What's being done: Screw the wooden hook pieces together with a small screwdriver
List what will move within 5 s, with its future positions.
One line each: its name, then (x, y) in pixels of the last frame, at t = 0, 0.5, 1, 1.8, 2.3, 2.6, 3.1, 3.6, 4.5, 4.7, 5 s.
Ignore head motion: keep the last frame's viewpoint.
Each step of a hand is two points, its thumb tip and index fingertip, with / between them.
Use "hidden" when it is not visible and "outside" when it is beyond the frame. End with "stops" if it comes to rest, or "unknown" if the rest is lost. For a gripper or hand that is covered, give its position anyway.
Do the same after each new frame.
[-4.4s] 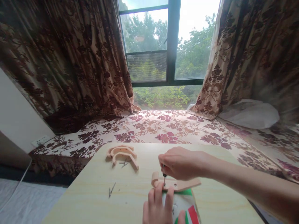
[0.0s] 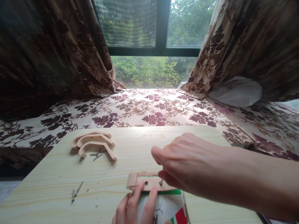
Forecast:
small black-handled screwdriver: (163, 176) (165, 166) (174, 174) outside (192, 214) (192, 206) (192, 191) (142, 186) (137, 188) stops
curved wooden hook: hidden hidden hidden (162, 193) outside outside (155, 195) (151, 184) stops
stack of printed cardboard: hidden hidden hidden outside outside outside outside outside (160, 223) stops
right hand: (166, 173)/(174, 176) (168, 170)/(180, 177) (178, 164)/(195, 173) outside/(181, 218) unknown

